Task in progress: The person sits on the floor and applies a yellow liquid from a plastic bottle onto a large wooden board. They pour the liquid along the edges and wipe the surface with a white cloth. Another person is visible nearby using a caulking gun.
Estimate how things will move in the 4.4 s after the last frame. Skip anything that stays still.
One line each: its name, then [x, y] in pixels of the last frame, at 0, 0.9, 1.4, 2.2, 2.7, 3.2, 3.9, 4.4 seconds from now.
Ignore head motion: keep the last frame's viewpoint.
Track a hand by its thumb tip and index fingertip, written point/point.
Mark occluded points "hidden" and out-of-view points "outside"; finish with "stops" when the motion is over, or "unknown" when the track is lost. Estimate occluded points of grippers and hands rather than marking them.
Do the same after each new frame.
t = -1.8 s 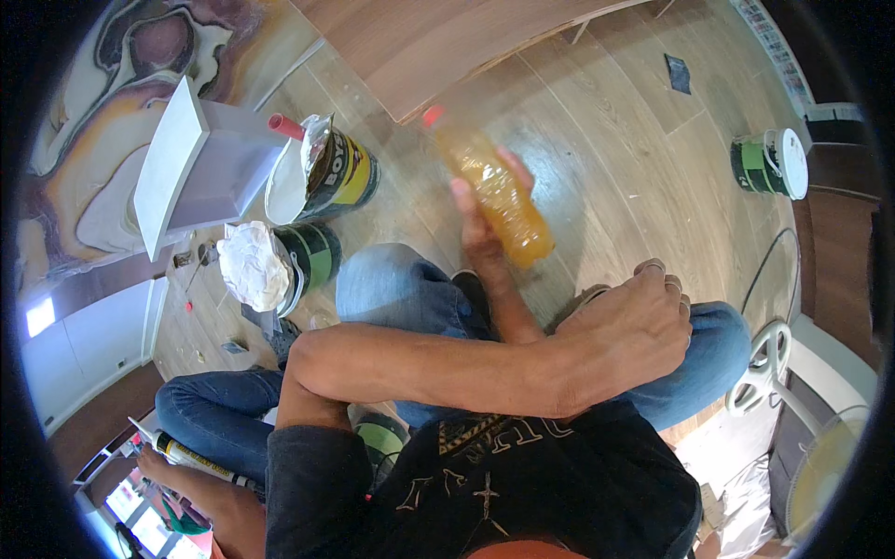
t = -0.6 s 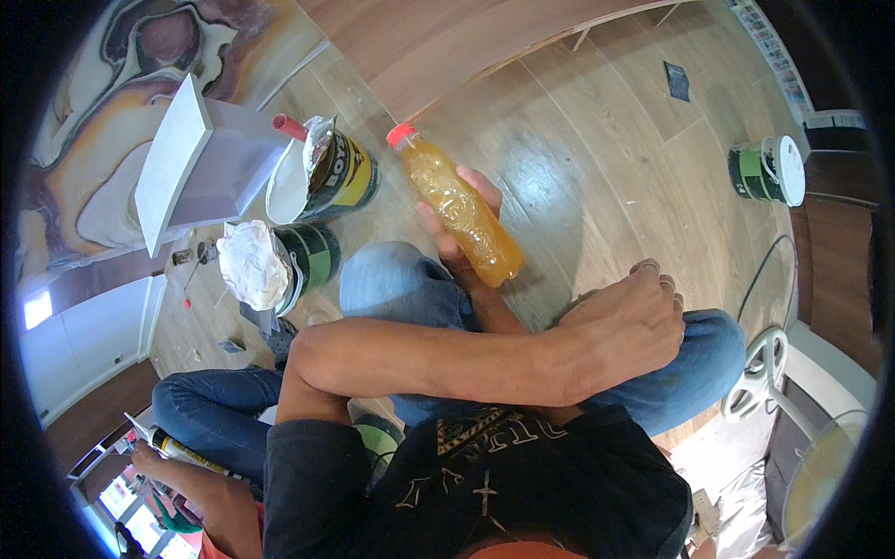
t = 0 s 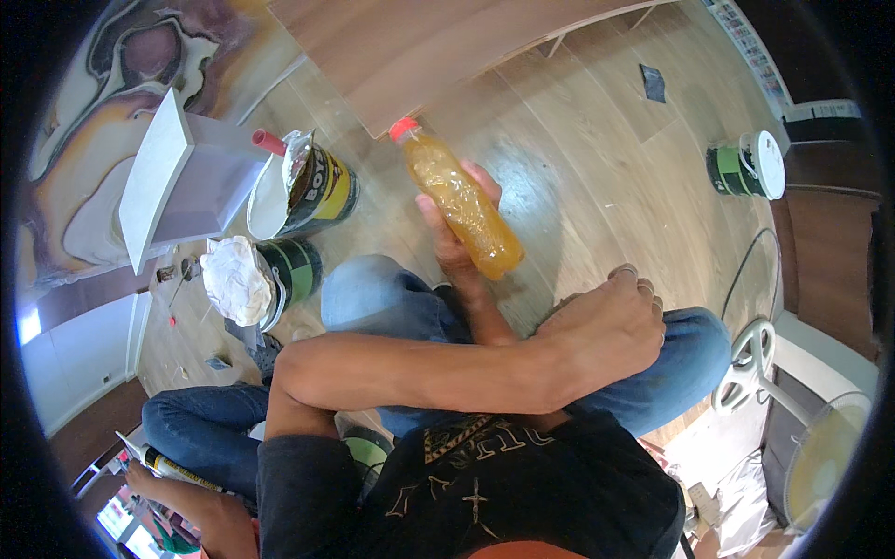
plastic bottle of yellow liquid with red cap: [459, 201] [622, 102] [596, 26] [692, 42] [647, 30] [662, 34] [670, 87] [623, 84]
left hand: [620, 338]/[620, 324] [662, 268]/[653, 266] [671, 194]/[667, 187] [654, 244]/[663, 202] [640, 258]/[613, 212] [613, 233]/[591, 184] [640, 257]/[642, 235] [632, 261]/[637, 235]
right hand: [422, 197]/[472, 161] [622, 122]/[594, 102] [580, 253]/[564, 225] [707, 99]/[680, 60] [681, 72]/[651, 34] [656, 57]/[625, 37] [677, 80]/[658, 69] [633, 81]/[611, 69]

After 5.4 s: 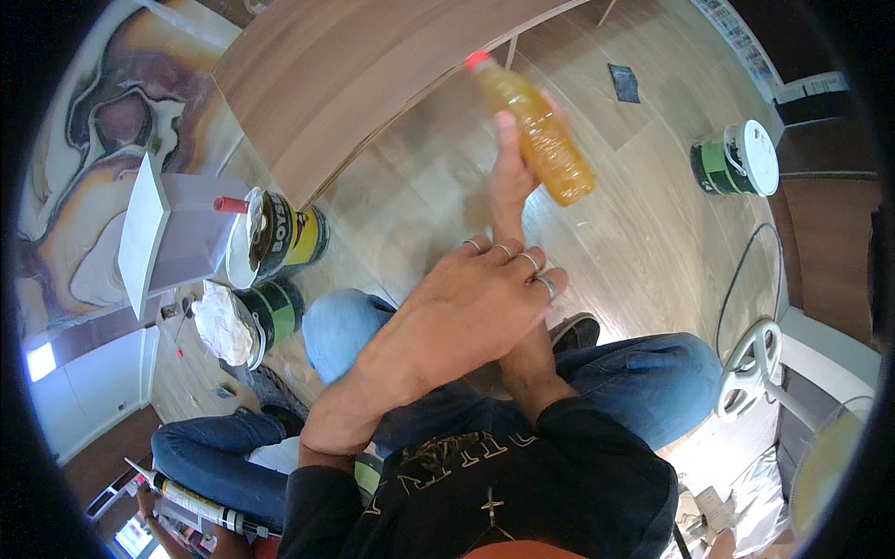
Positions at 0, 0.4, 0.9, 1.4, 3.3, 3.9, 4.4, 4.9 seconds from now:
plastic bottle of yellow liquid with red cap: [537, 131] [525, 148] [529, 144] [555, 121] [571, 104] [583, 98] [580, 104] [600, 81]
left hand: [542, 315]/[549, 286] [549, 309]/[554, 279] [548, 303]/[552, 271] [542, 302]/[529, 277] [540, 293]/[550, 258] [547, 285]/[548, 254] [546, 274]/[543, 244] [542, 271]/[544, 239]
right hand: [496, 117]/[541, 99] [485, 124]/[531, 101] [489, 125]/[531, 107] [519, 100]/[558, 84] [535, 89]/[574, 75] [542, 75]/[579, 64] [552, 72]/[587, 63] [569, 58]/[602, 51]

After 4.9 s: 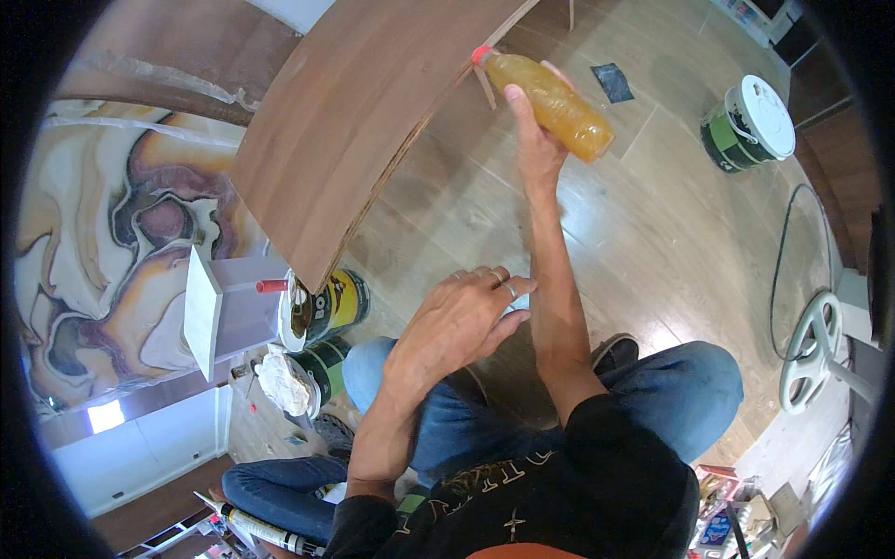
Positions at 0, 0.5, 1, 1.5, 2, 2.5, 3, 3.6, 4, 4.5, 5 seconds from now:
plastic bottle of yellow liquid with red cap: [548, 103] [546, 114] [568, 160] [570, 128] [576, 95] [569, 87] [550, 102] [541, 106] [588, 78] [624, 37] [636, 82]
left hand: [523, 317]/[524, 284] [523, 312]/[522, 284] [631, 339]/[633, 303] [656, 346]/[663, 315] [698, 348]/[710, 329] [640, 309]/[655, 289] [618, 294]/[633, 271] [628, 232]/[623, 215] [611, 194]/[595, 188] [576, 231]/[567, 214] [580, 237]/[580, 204]
right hand: [506, 95]/[542, 70] [506, 104]/[535, 83] [559, 148]/[551, 139] [583, 123]/[557, 115] [578, 83]/[565, 79] [543, 74]/[561, 64] [515, 86]/[552, 65] [560, 90]/[587, 73] [545, 128]/[560, 98] [538, 75]/[545, 55] [613, 68]/[636, 53]

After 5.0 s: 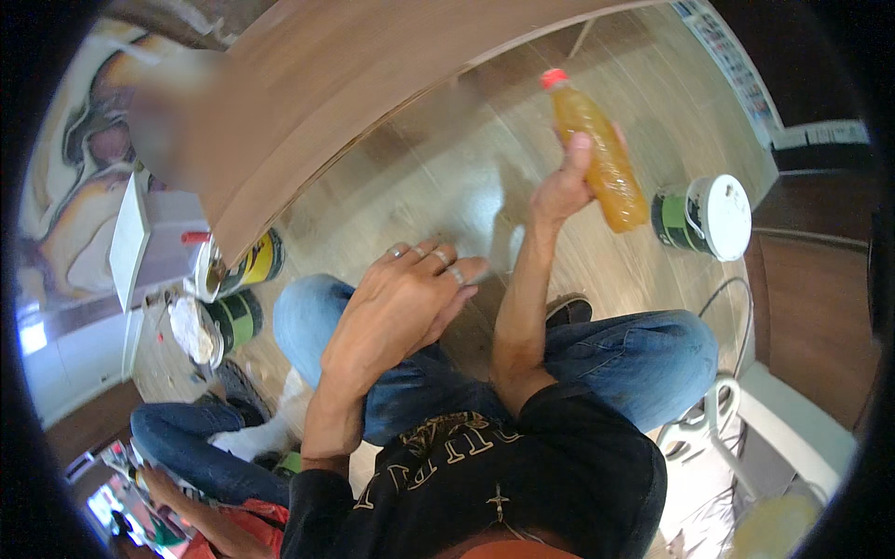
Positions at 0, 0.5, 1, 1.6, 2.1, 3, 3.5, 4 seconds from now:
plastic bottle of yellow liquid with red cap: [598, 152] [551, 119] [531, 130] [536, 125] [536, 126] [541, 119] [559, 107] [563, 107]
left hand: [471, 295]/[481, 266] [439, 297]/[447, 266] [457, 292]/[464, 260] [466, 296]/[471, 265] [470, 291]/[476, 263] stops
right hand: [581, 132]/[614, 124] [515, 101]/[555, 92] [494, 109]/[537, 95] [502, 108]/[543, 98] [503, 108]/[539, 97] [520, 95]/[563, 87] [532, 83]/[568, 78] [535, 92]/[568, 84]

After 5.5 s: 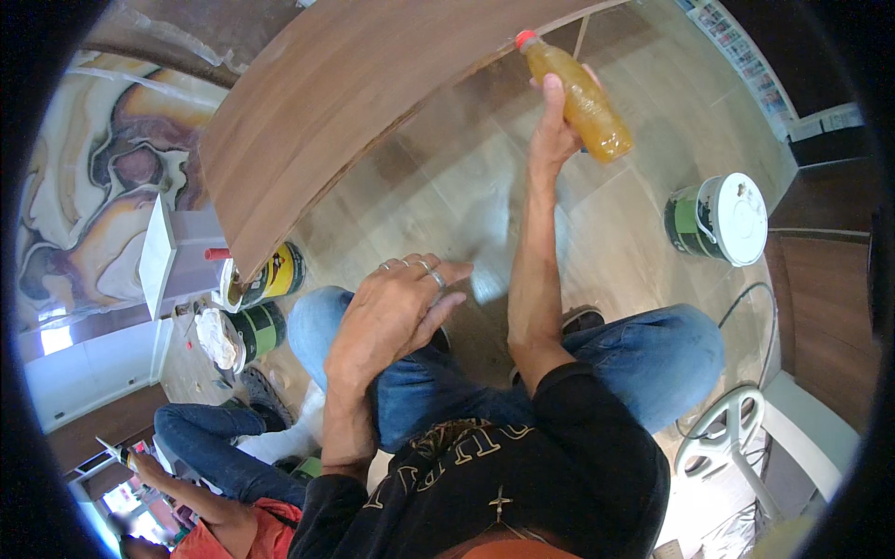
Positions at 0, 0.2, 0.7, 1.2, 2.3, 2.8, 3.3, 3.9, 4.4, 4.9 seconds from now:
plastic bottle of yellow liquid with red cap: [578, 98] [559, 112] [572, 106] [568, 113] [583, 94] [569, 108] [517, 148] [521, 151] [474, 179] hidden
left hand: [459, 299]/[463, 272] [461, 300]/[465, 273] [462, 299]/[467, 270] [453, 296]/[460, 267] [457, 288]/[462, 260] [460, 287]/[465, 260] [464, 294]/[468, 266] [452, 315]/[461, 280] [420, 328]/[427, 293] [402, 322]/[411, 288]
right hand: [544, 84]/[581, 75] [534, 90]/[573, 81] [545, 92]/[578, 84] [548, 97]/[574, 86] [560, 74]/[592, 68] [551, 85]/[586, 81] [493, 128]/[533, 111] [489, 128]/[528, 116] [456, 161]/[486, 143] unknown

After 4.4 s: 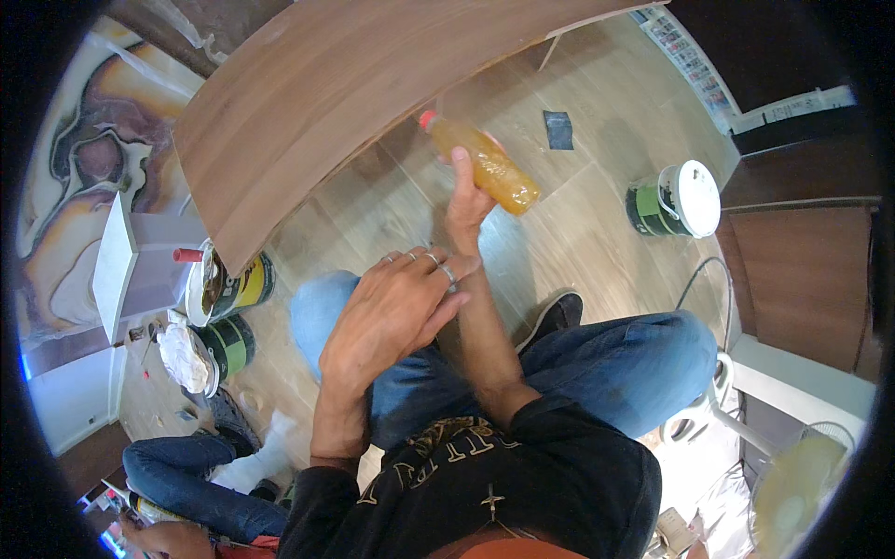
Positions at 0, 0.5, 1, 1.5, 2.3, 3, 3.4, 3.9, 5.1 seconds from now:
plastic bottle of yellow liquid with red cap: [484, 165] hidden [664, 66] [597, 83] [599, 89] [581, 104] [596, 99] [598, 90] [621, 85]
left hand: [462, 298]/[467, 263] [458, 288]/[467, 251] [421, 262]/[434, 231] [400, 223]/[400, 198] [441, 214]/[443, 192] [443, 207]/[443, 186] [441, 207]/[437, 186] [431, 211]/[431, 187] [426, 216]/[424, 191]

